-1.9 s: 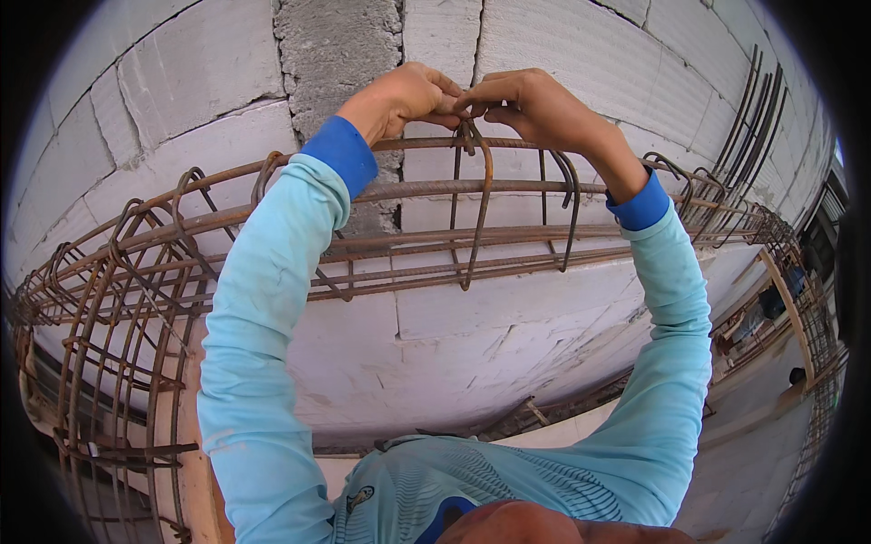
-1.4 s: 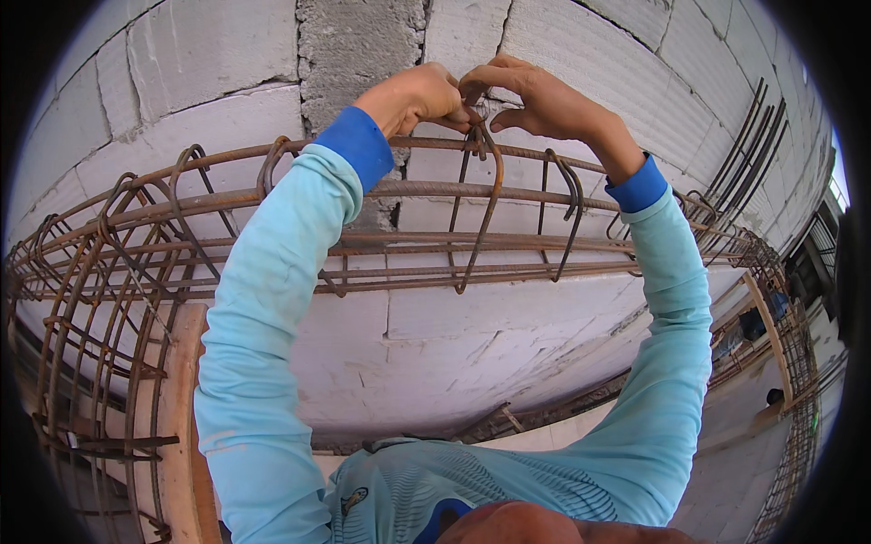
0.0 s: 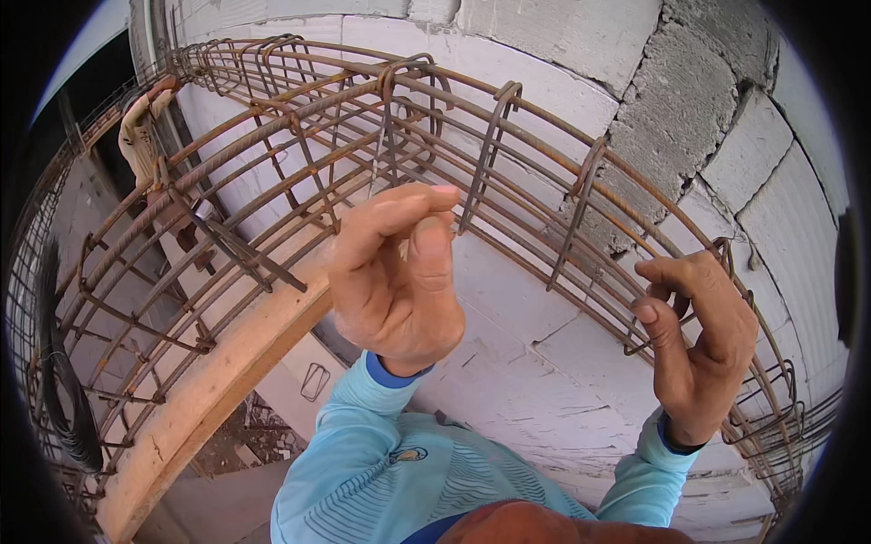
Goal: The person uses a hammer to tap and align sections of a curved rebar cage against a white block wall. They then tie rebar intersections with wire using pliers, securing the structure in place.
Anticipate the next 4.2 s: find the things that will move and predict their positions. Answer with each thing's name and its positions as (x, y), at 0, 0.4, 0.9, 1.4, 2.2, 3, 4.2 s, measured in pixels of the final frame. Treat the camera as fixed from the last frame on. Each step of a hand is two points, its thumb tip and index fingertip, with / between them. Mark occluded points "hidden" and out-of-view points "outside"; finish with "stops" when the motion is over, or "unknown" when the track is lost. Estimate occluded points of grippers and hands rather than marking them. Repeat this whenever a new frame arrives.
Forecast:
steel tying pliers: (240, 249) (232, 250) (252, 249) (264, 219) (532, 209) (690, 447) (794, 259)
left hand: (456, 218)/(419, 181) (238, 215)/(195, 226) (257, 243)/(234, 244) (255, 231)/(245, 221) (495, 216)/(493, 190) (700, 412)/(721, 419) (732, 234)/(722, 212)
right hand: (649, 291)/(664, 264) (445, 306)/(447, 282) (313, 294)/(308, 258) (282, 255)/(275, 231) (519, 274)/(513, 235) (730, 423)/(729, 385) (810, 237)/(812, 231)

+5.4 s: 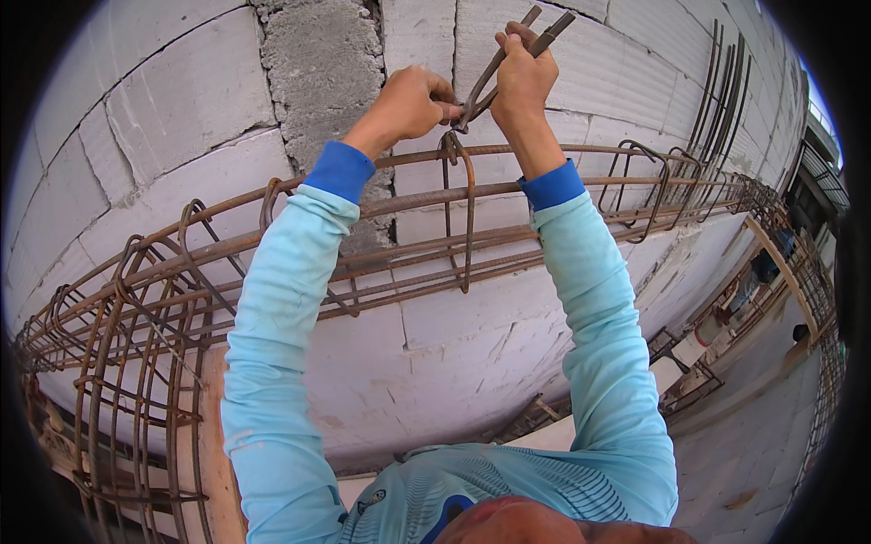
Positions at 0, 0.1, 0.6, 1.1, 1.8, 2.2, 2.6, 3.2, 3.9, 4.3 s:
steel tying pliers: (504, 71) (503, 69) (471, 68) (470, 68) (467, 71) (472, 42) (497, 38) (523, 111) (495, 137) (501, 143)
left hand: (456, 113)/(452, 109) (455, 112)/(452, 108) (450, 104)/(446, 90) (457, 151)/(453, 137) (499, 118)/(472, 104) (507, 10)/(501, 27) (468, 79)/(453, 82) (429, 163)/(426, 155) (437, 162)/(430, 152) (437, 163)/(439, 144)
right hand: (511, 35)/(507, 26) (509, 37)/(508, 26) (489, 12)/(487, 17) (498, 2)/(488, 16) outside/(477, 18) outside outside (489, 78)/(491, 84) (457, 122)/(460, 129) (449, 143)/(463, 136)

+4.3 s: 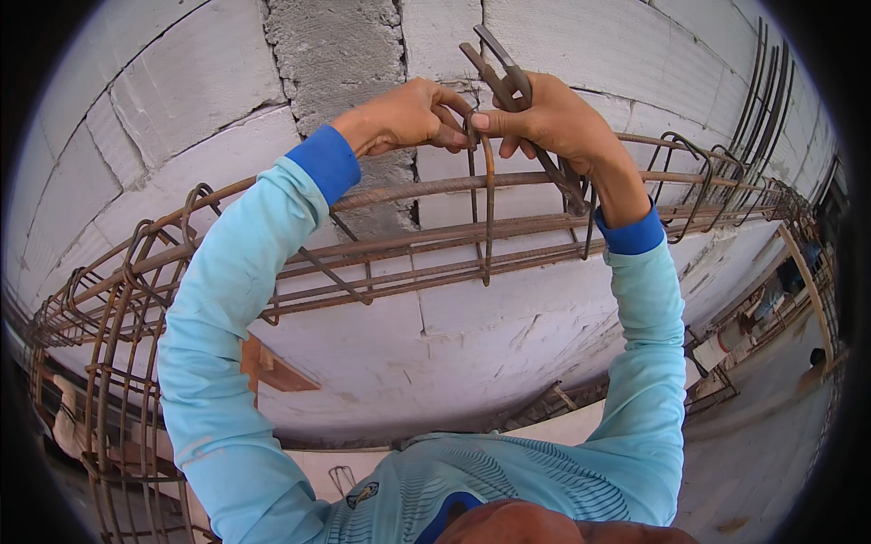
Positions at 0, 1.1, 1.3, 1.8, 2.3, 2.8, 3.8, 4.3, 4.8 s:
steel tying pliers: (533, 125) (529, 122) (529, 123) (531, 124) (547, 63) (545, 44) (524, 37) (491, 40) (495, 33)
left hand: (462, 143)/(466, 123) (462, 144)/(455, 128) (464, 144)/(456, 124) (475, 143)/(473, 121) (477, 132)/(481, 118) (475, 129)/(483, 122) (477, 130)/(484, 122) (484, 124)/(487, 94) (514, 65)/(514, 70)
right hand: (474, 123)/(492, 116) (482, 129)/(492, 119) (482, 130)/(494, 122) (480, 125)/(495, 118) (540, 12)/(555, 10) (548, 19)/(542, 3) outside outside outside

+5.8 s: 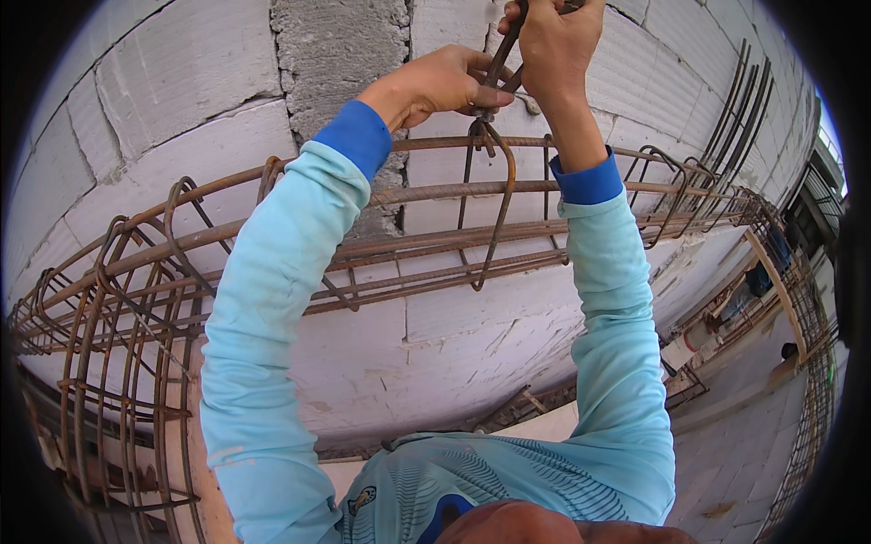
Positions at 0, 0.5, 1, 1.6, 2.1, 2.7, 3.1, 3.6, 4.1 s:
steel tying pliers: (510, 57) (528, 76) (522, 123) (486, 48) (498, 50) (508, 57) (526, 49) (522, 44) (497, 54)
left hand: (512, 101)/(507, 91) (509, 125)/(515, 95) (508, 136)/(499, 113) (519, 37)/(510, 67) (521, 38)/(513, 71) (545, 66)/(534, 80) (558, 56)/(547, 73) (538, 29)/(545, 66) (502, 18)/(521, 65)
right hand: outside (495, 32)/(533, 27) (412, 76)/(489, 26) outside outside outside outside outside outside

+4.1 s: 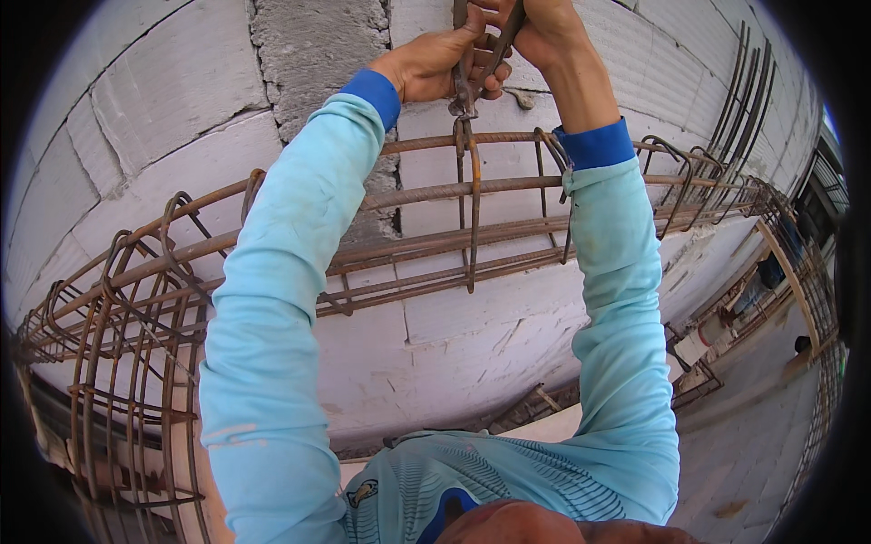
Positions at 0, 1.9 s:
steel tying pliers: (480, 49) (472, 70)
left hand: (481, 11)/(508, 58) (506, 85)/(457, 36)

